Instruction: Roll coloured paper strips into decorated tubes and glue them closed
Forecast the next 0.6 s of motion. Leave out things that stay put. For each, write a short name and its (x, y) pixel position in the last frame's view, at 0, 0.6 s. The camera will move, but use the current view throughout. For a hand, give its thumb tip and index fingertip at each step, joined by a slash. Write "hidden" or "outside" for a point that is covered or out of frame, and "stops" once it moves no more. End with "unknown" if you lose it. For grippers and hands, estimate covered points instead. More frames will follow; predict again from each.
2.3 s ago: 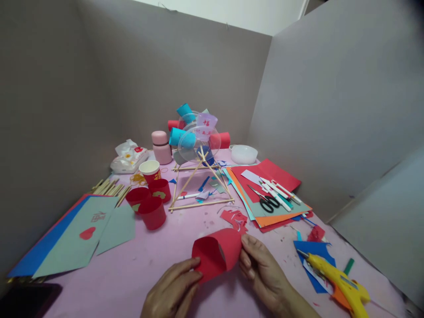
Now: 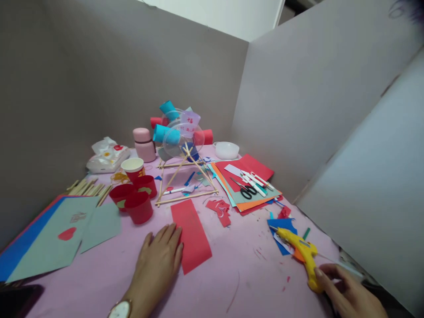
right hand: (312, 271)/(313, 273) (307, 259)/(311, 266)

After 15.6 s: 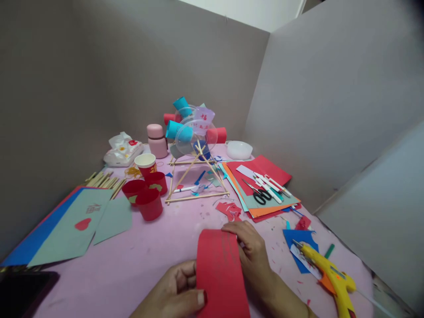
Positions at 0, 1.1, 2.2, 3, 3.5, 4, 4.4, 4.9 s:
red paper strip: (221, 274) (194, 255) (197, 252) (198, 253) (199, 251) stops
left hand: (213, 297)/(224, 288) (185, 247)/(183, 253) (186, 246)/(184, 253) (189, 245)/(186, 253) (191, 247)/(187, 256) (193, 249)/(189, 257) stops
right hand: (234, 237)/(220, 233) (215, 268)/(213, 278) (213, 267)/(221, 278) (214, 265)/(222, 276) (214, 262)/(223, 275) (214, 260)/(223, 272) (215, 260)/(223, 270) (214, 258)/(223, 269)

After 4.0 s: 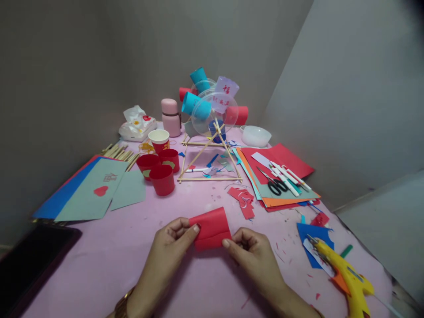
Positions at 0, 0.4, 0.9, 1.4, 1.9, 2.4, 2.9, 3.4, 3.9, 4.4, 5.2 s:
red paper strip: (210, 228) (211, 227) (211, 227) (211, 227) (214, 225) (212, 221) (219, 223) (218, 225) (219, 228) stops
left hand: (204, 226)/(199, 233) (205, 227)/(199, 232) (206, 226)/(200, 230) (206, 227)/(200, 233) (209, 232)/(206, 228) (207, 231)/(202, 220) (202, 223)/(206, 217) (210, 235)/(211, 242) (212, 236)/(213, 241) (211, 234)/(213, 243) (212, 235)/(210, 250)
right hand: (224, 240)/(232, 253) (225, 240)/(232, 250) (224, 238)/(233, 249) (225, 237)/(233, 248) (226, 234)/(232, 246) (226, 239)/(233, 231) (232, 231)/(229, 235) (230, 231)/(226, 237) (228, 233)/(232, 243) stops

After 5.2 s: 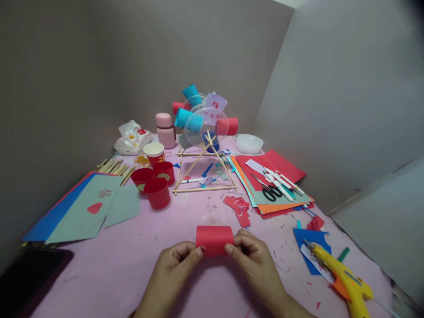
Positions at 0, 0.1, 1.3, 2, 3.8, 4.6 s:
left hand: (207, 248)/(206, 264) (207, 246)/(207, 261) (203, 243)/(203, 259) (209, 249)/(205, 260) (202, 255)/(202, 263) (194, 256)/(200, 250)
right hand: (226, 244)/(227, 256) (226, 244)/(226, 255) (228, 246)/(229, 261) (225, 247)/(226, 258) (225, 248)/(219, 253) (229, 236)/(230, 244)

